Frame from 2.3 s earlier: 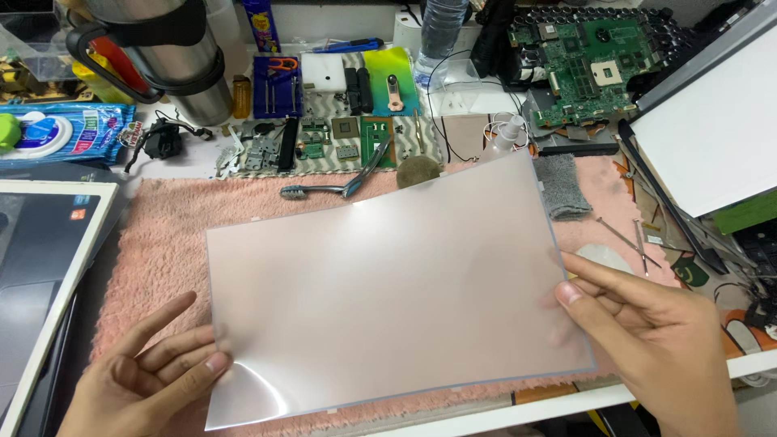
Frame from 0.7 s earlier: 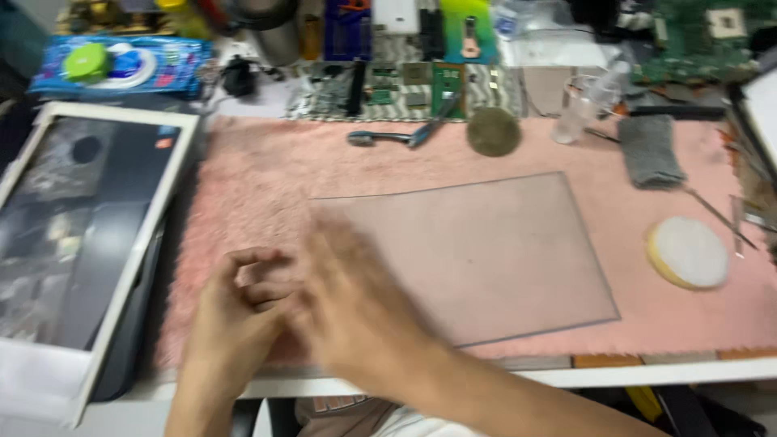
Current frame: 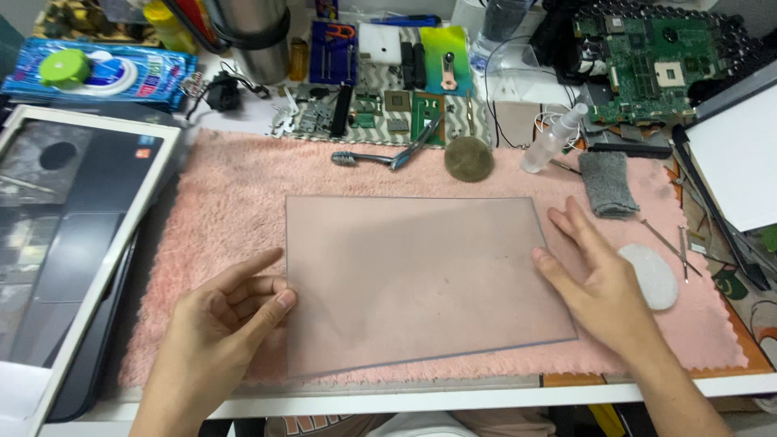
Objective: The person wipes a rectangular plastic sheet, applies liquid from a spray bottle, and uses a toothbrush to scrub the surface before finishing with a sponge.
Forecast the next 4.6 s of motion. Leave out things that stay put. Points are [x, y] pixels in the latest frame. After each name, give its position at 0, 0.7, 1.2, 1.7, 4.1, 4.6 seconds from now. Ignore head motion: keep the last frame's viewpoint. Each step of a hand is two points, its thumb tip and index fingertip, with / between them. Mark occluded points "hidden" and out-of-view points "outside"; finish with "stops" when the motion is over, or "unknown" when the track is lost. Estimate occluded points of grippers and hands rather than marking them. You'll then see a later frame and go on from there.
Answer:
frosted plastic sheet with gray border: [422, 279] [480, 276] [467, 292] [444, 295] outside outside
left hand: [285, 300]/[283, 253] [287, 253]/[301, 259] [319, 333]/[336, 312] [319, 332]/[339, 320] [371, 75]/[367, 67] unknown
right hand: [538, 259]/[572, 197] [673, 265]/[662, 241] [323, 317]/[309, 257] [516, 240]/[523, 196] outside outside

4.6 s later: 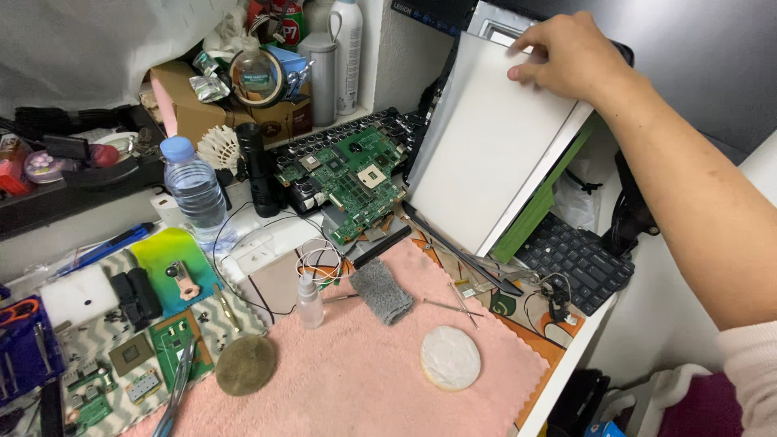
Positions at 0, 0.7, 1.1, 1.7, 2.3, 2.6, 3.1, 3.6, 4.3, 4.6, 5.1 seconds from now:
frosted plastic sheet with gray border: [488, 146] [479, 192] stops
small clear spray bottle: [310, 301] [310, 301] [310, 301] [310, 301] [310, 301] [310, 301] [310, 301] [310, 301] [318, 305] outside outside
right hand: [511, 76]/[512, 58] [417, 240]/[404, 217] outside outside outside outside outside/[434, 436] [380, 353]/[379, 293] [303, 319]/[296, 273] outside outside

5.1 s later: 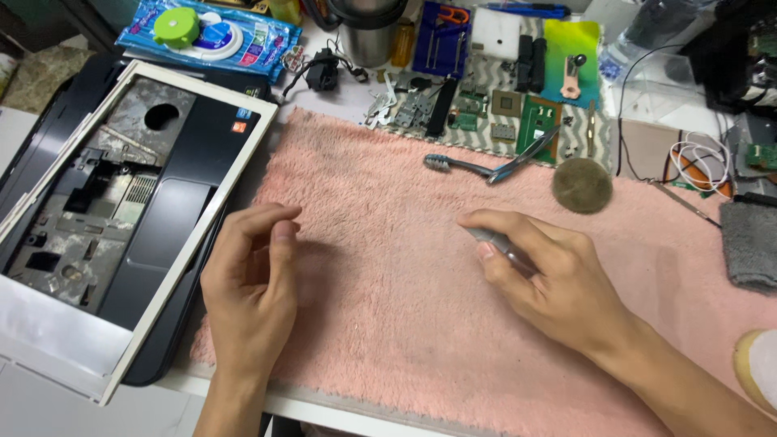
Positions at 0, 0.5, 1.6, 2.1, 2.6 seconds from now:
small clear spray bottle: [506, 249] [525, 372] [723, 355] [705, 313] [726, 334]
left hand: [283, 225]/[298, 215] [263, 222]/[282, 213] [232, 214]/[257, 206] stops
right hand: [485, 255]/[467, 226] [499, 365]/[479, 347] [709, 354]/[690, 314] [686, 304]/[675, 273] [707, 328]/[716, 271]

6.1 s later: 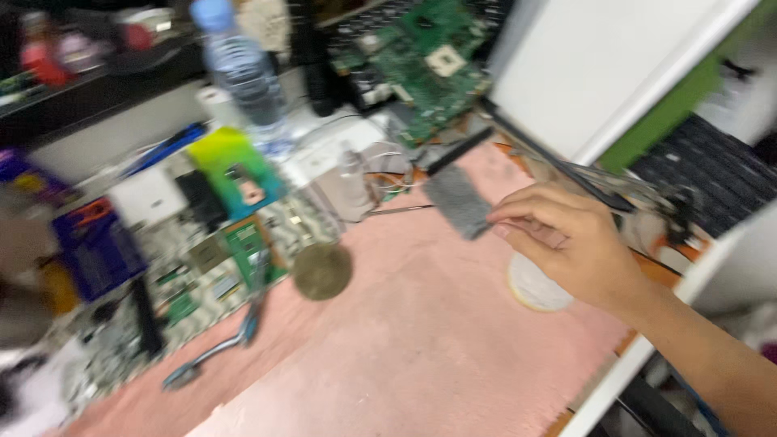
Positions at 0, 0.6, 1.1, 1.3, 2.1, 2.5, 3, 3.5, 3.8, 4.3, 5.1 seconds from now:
bent blue and gray toothbrush: [246, 330] [233, 342] outside outside [241, 422] outside outside [272, 385] [310, 429] outside [306, 385]
right hand: [499, 228]/[489, 219] [255, 329]/[230, 319] outside outside/[290, 344] [225, 426]/[204, 423] outside outside [254, 394]/[232, 394] outside outside [286, 403]/[265, 399]

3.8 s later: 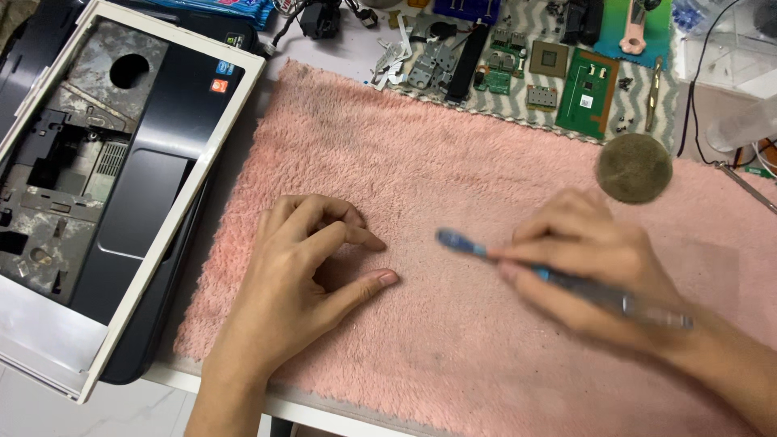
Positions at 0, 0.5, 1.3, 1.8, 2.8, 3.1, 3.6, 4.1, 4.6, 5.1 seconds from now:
clear glossy plastic sheet: [559, 310] [559, 310] [559, 310] [559, 310] [526, 295] [530, 292] [526, 294] [519, 291] [512, 291] [511, 289]
bent blue and gray toothbrush: [556, 277] [582, 349] [588, 243] [601, 401] [593, 331] [600, 410] [641, 249] [628, 430] [670, 236] [661, 395]
left hand: [397, 285]/[381, 252] [405, 299]/[387, 252] [388, 279]/[390, 232] [400, 287]/[391, 237] [375, 260]/[391, 232] [376, 261]/[389, 231] [376, 262]/[390, 228] [376, 262]/[389, 226] stops
right hand: [501, 274]/[490, 255] [521, 345]/[504, 330] [530, 238]/[521, 217] [544, 386]/[523, 374] [527, 318]/[522, 302] [536, 388]/[520, 379] [575, 239]/[571, 218] [559, 406]/[542, 396] [602, 228]/[602, 216] [592, 378]/[576, 363]

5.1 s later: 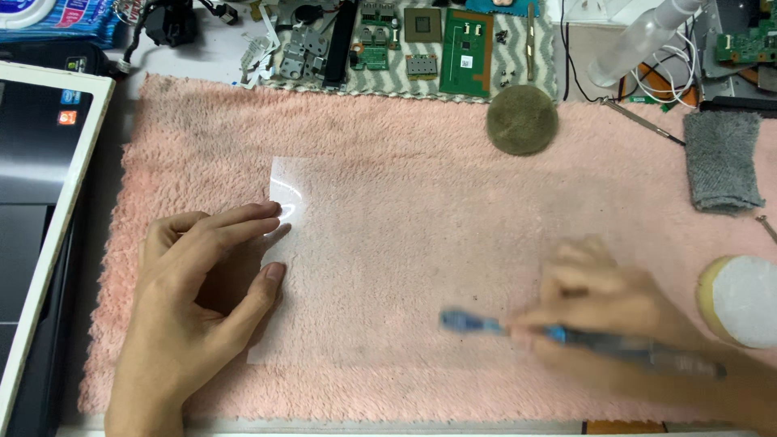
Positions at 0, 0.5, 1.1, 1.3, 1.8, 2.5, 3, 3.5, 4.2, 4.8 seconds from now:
clear glossy plastic sheet: [443, 261] [438, 265] [435, 263] [433, 264] [433, 266] [430, 268] [424, 268] [431, 270] [409, 270] [431, 271]
bent blue and gray toothbrush: [571, 336] [580, 197] [604, 343] [624, 359] [622, 191] [659, 309] [661, 221] [695, 331] [704, 264] [745, 382]
left hand: [280, 270]/[282, 228] [279, 273]/[279, 227] [278, 273]/[277, 227] [277, 274]/[276, 228] [276, 275]/[274, 228] [276, 273]/[273, 226] [277, 269]/[272, 225] [277, 270]/[273, 223] [261, 274]/[256, 223] [271, 273]/[265, 229]
right hand: [516, 332]/[497, 322] [532, 214]/[525, 198] [550, 339]/[528, 325] [584, 356]/[550, 348] [565, 199]/[567, 177] [613, 326]/[597, 312] [602, 232]/[600, 210] [666, 350]/[630, 325] [643, 265]/[649, 252] [700, 385]/[673, 358]

